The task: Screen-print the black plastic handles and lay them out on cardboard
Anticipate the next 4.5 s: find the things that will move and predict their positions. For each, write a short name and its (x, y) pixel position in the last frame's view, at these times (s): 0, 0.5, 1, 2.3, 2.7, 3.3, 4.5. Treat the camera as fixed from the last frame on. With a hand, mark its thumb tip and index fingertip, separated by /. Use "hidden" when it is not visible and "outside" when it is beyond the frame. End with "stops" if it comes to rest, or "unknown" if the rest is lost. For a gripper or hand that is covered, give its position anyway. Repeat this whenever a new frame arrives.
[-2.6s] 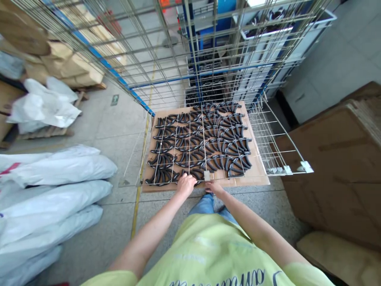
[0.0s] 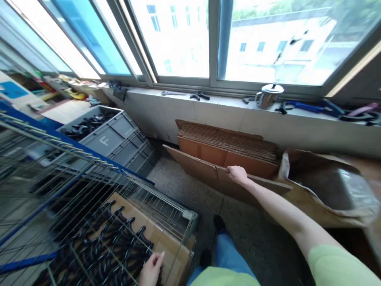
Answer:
taped cardboard sheet with handwriting: (217, 176) (278, 203) outside outside stops
left hand: (167, 249)/(166, 259) (229, 260)/(223, 245) outside unknown

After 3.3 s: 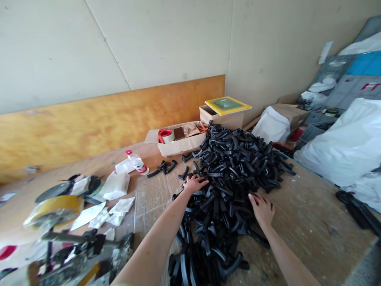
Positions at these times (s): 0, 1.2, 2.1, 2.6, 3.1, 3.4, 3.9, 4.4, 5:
bunch of black plastic handles: (220, 214) outside hidden hidden hidden hidden hidden hidden hidden
curved black plastic handle: hidden (206, 256) outside outside hidden hidden hidden hidden hidden
left hand: (206, 180)/(204, 179) outside unknown
right hand: (250, 196)/(250, 195) (201, 239)/(208, 235) outside outside outside outside outside outside outside/(88, 279)

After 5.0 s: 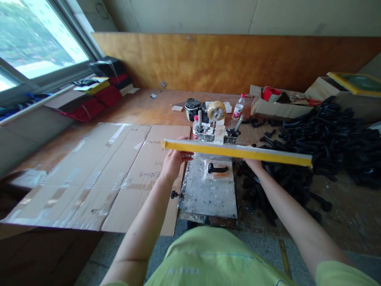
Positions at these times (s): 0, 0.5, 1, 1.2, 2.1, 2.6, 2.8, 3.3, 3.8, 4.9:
yellow-edged printing screen: (232, 152) (229, 149) (229, 149) (229, 149) (221, 173) (213, 182) (212, 183) (213, 184) (233, 143) (229, 147)
small wooden squeegee: (219, 133) (219, 133) (219, 133) (219, 133) (219, 133) (218, 152) (215, 170) (214, 163) (218, 135) (218, 135)
curved black plastic handle: (217, 168) (191, 184) (157, 190) (159, 192) (156, 190) stops
curved black plastic handle: hidden hidden hidden (260, 173) hidden hidden hidden hidden (218, 169) (154, 196)
left hand: (182, 143)/(186, 140) (190, 181)/(193, 187) (156, 187)/(152, 195) (159, 181)/(156, 186) (179, 158)/(186, 158) (189, 180)/(187, 174) (188, 180)/(187, 175) (189, 179)/(188, 173) (180, 139)/(187, 142) (158, 187)/(156, 195)
right hand: (241, 149)/(239, 149) (207, 189)/(205, 187) (242, 170)/(243, 172) (255, 178)/(254, 177) unknown

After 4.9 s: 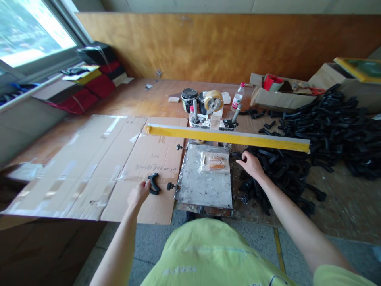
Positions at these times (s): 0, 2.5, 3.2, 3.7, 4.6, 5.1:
yellow-edged printing screen: (226, 138) (208, 172) (204, 174) (203, 174) (227, 134) (222, 138)
small wooden squeegee: (215, 122) (215, 122) (209, 151) (199, 155) (211, 124) (211, 124)
curved black plastic handle: (239, 156) hidden hidden hidden (213, 161) (168, 182)
left hand: (154, 179)/(152, 187) (171, 153)/(180, 155) (184, 171)/(184, 166) (184, 171)/(184, 166) (171, 132)/(179, 131) (167, 182)/(175, 186)

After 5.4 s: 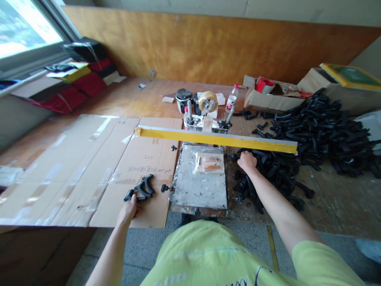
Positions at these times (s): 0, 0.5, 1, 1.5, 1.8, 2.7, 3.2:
yellow-edged printing screen: (214, 140) (214, 140) (205, 175) (201, 176) (201, 177) (225, 137) (205, 141)
small wooden squeegee: (207, 125) (207, 125) (207, 125) (200, 151) (201, 160) (208, 125) (208, 125)
curved black plastic handle: (240, 156) (206, 162) hidden hidden hidden (208, 162) (163, 187)
left hand: (137, 197)/(139, 208) (159, 140)/(166, 142) (166, 162)/(175, 161) (178, 176)/(178, 170) (178, 175)/(178, 171) (165, 132)/(173, 132) (165, 190)/(172, 193)
right hand: (242, 160)/(242, 157) (208, 165)/(202, 162) unknown

